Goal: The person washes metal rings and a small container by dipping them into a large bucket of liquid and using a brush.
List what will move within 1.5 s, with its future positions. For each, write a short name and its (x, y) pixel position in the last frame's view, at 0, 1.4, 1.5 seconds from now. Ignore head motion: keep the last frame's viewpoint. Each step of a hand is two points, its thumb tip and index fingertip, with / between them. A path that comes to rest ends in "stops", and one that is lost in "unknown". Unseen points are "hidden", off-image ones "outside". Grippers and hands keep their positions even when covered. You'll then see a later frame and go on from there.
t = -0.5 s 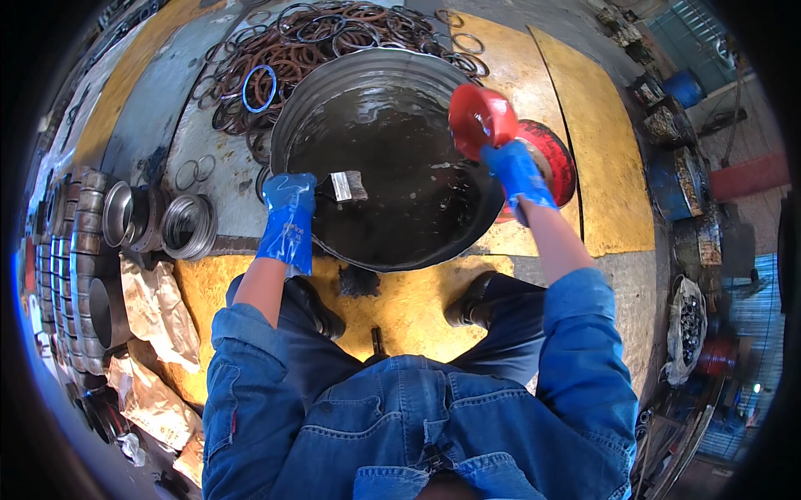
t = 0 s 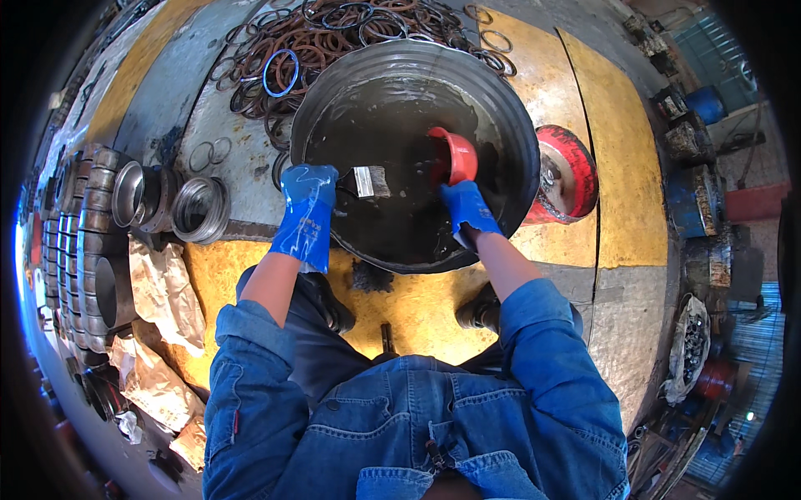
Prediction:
red plastic scoop: (454, 155) (586, 179) (580, 177)
right hand: (443, 188)/(447, 188) (580, 188)/(575, 186) (579, 191)/(573, 190)

